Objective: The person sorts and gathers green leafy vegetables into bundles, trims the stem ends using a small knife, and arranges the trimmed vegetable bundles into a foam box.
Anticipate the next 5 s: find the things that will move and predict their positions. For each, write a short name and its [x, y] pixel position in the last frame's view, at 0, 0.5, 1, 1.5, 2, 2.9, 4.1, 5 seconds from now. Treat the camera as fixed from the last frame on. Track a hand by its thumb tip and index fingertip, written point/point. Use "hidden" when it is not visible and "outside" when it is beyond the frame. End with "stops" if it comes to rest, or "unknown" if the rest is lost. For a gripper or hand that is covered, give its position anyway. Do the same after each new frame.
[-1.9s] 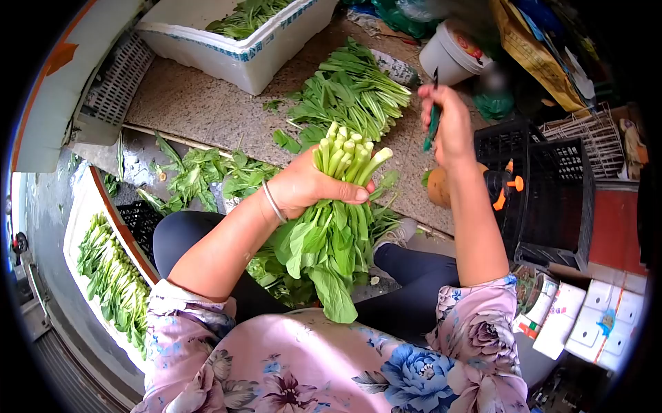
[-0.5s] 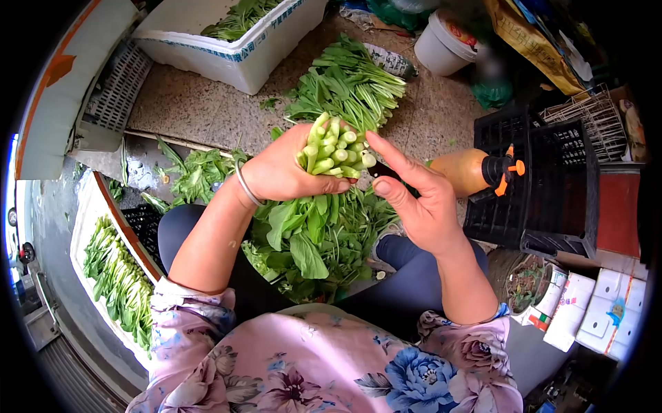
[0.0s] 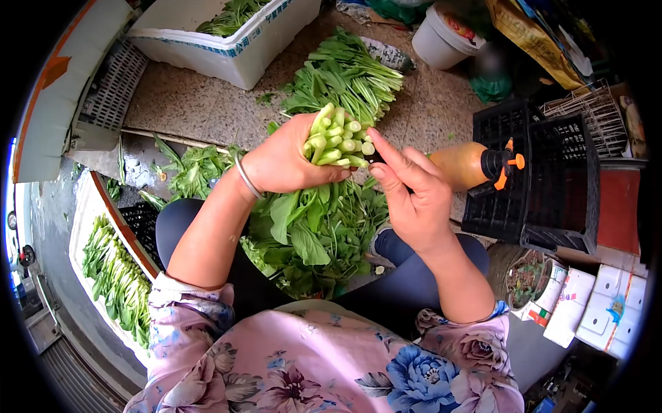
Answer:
large bunch of leafy greens: [323, 173] [316, 186] [318, 192] [321, 193] [318, 204] [321, 217] [324, 183] [329, 167]
small green-handled knife: [389, 170] [388, 191] [383, 190] [408, 167] [390, 192] [388, 198] [391, 193] [381, 168]
left hand: [350, 181]/[357, 138] [333, 201]/[355, 164] [332, 204]/[350, 173] [337, 215]/[356, 178] [332, 223]/[359, 191] [332, 239]/[359, 213] [354, 189]/[360, 161] [355, 172]/[354, 146]
right hand: [377, 172]/[374, 136] [375, 202]/[367, 152] [375, 198]/[364, 161] [396, 167]/[394, 136] [371, 201]/[363, 160] [375, 204]/[362, 168] [374, 202]/[373, 148] [362, 169]/[361, 136]

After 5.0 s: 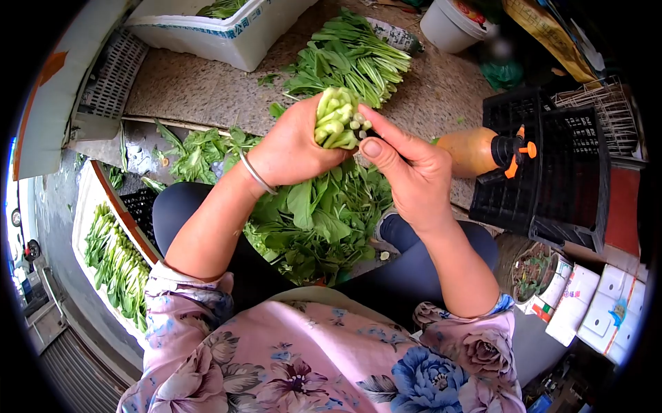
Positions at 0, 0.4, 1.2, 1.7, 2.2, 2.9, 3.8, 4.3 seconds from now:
large bunch of leafy greens: [329, 147] [318, 153] [330, 147] [328, 137] [334, 134] [333, 126] [337, 126] [340, 126]
small green-handled knife: [385, 147] [409, 139] [382, 144] [376, 160] [380, 142] [379, 144] [388, 146] [441, 103]
left hand: [357, 152]/[356, 124] [346, 159]/[352, 114] [347, 148]/[359, 112] [349, 139]/[348, 95] [356, 135]/[356, 102] [355, 125]/[354, 91] [359, 132]/[367, 96] [356, 132]/[359, 93]
right hand: [364, 147]/[363, 112] [397, 149]/[395, 112] [364, 151]/[359, 116] [351, 167]/[360, 110] [363, 142]/[366, 103] [364, 155]/[364, 112] [370, 152]/[372, 101] [432, 106]/[439, 75]

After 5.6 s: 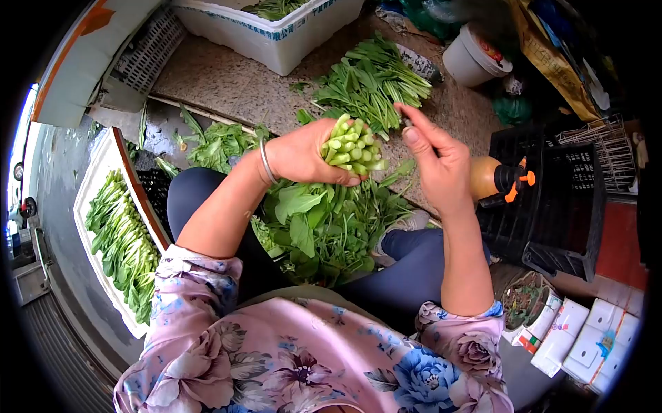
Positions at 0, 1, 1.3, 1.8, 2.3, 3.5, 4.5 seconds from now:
large bunch of leafy greens: [331, 170] [308, 140] [135, 138] [82, 222] [96, 218] hidden hidden
small green-handled knife: [416, 132] hidden hidden [449, 170] [433, 173] hidden [428, 165]
left hand: [354, 186]/[374, 153] [338, 135]/[342, 110] [135, 112]/[124, 92] [89, 199]/[88, 190] [110, 211]/[101, 192] unknown
right hand: [406, 131]/[402, 106] [478, 102]/[485, 83] [419, 108]/[425, 91] [426, 171]/[430, 163] [405, 173]/[410, 164] [362, 190]/[368, 171] [385, 122]/[398, 116]

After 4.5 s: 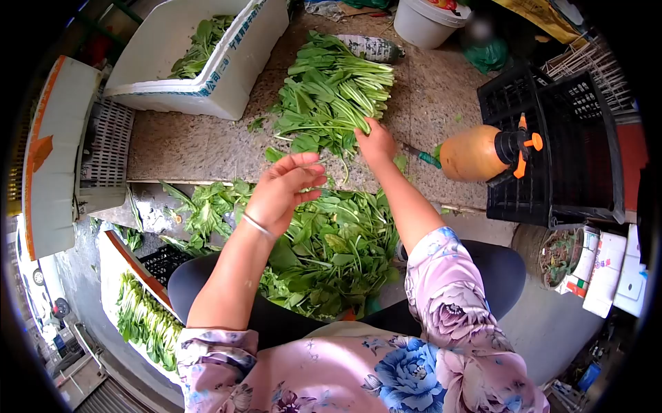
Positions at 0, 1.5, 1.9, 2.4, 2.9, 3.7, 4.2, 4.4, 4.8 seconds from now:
loose bunch of leafy greens: [341, 112] [286, 153] [283, 155] [282, 159] [268, 160] [277, 157] [269, 160] [261, 161] [250, 169]
left hand: [312, 172]/[316, 161] [301, 156]/[298, 152] [302, 159]/[309, 151] [301, 159]/[307, 157] [290, 156]/[292, 155] [290, 150]/[290, 147] [278, 143]/[291, 146] [274, 144]/[283, 149] [266, 152]/[268, 164]
right hand: [356, 131]/[368, 118] [354, 135]/[361, 132] [308, 164]/[316, 159] [316, 173]/[319, 163] [350, 156]/[357, 152] [314, 176]/[318, 163] [296, 179]/[303, 170] [294, 187]/[300, 173] [353, 159]/[362, 151]

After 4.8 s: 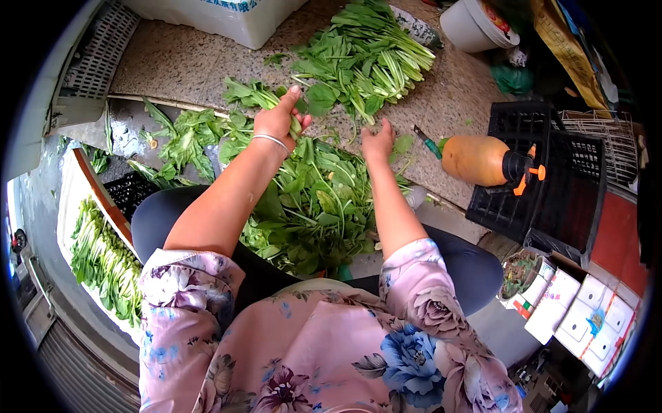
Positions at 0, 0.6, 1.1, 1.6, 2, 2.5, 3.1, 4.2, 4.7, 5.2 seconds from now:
loose bunch of leafy greens: [271, 101] [303, 107] [295, 102] [280, 88] [281, 112] [265, 108] [276, 112] [274, 123] [270, 82] [268, 91]
left hand: [296, 88]/[294, 102] [325, 110]/[329, 116] [305, 105]/[315, 109] [289, 91]/[298, 90] [292, 112]/[302, 117] [289, 106]/[290, 107] [295, 117]/[303, 120] [296, 136]/[300, 138] [285, 89]/[292, 89] [287, 90]/[290, 96]
right hand: [368, 124]/[378, 119] [329, 139]/[322, 143] [363, 114]/[363, 107] [325, 113]/[318, 115] [296, 126]/[296, 141] [356, 120]/[360, 119] [318, 140]/[319, 141] [345, 126]/[350, 131] [374, 102]/[367, 106] [368, 103]/[377, 99]

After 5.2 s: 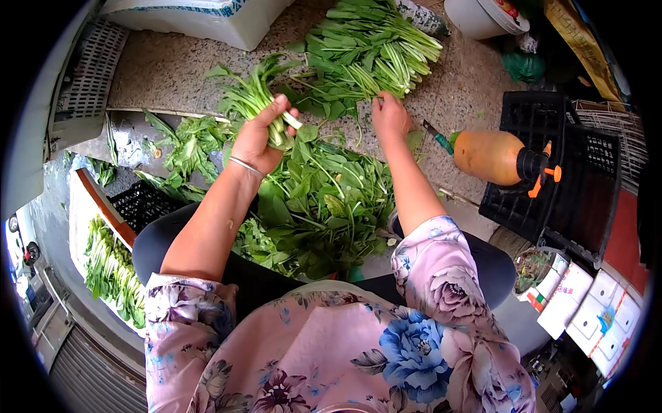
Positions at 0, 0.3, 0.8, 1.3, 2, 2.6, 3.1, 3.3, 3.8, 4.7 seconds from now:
loose bunch of leafy greens: [261, 101] [264, 117] [277, 123] [251, 92] [263, 105] [259, 84] [276, 99] [274, 102] [305, 115] [279, 92]
left hand: [281, 99]/[285, 104] [283, 104]/[288, 108] [305, 131]/[310, 131] [277, 91]/[282, 92] [286, 106]/[289, 107] [287, 82]/[293, 80] [306, 100]/[309, 99] [302, 103]/[304, 105] [325, 126]/[330, 127] [298, 101]/[301, 101]
right hand: [373, 100]/[382, 95] [364, 96]/[377, 89] [353, 131]/[361, 133] [360, 110]/[368, 101] [383, 100]/[384, 104] [411, 146]/[412, 148] [374, 120]/[382, 110] [366, 124]/[368, 120] [337, 139]/[334, 145] [372, 108]/[399, 90]

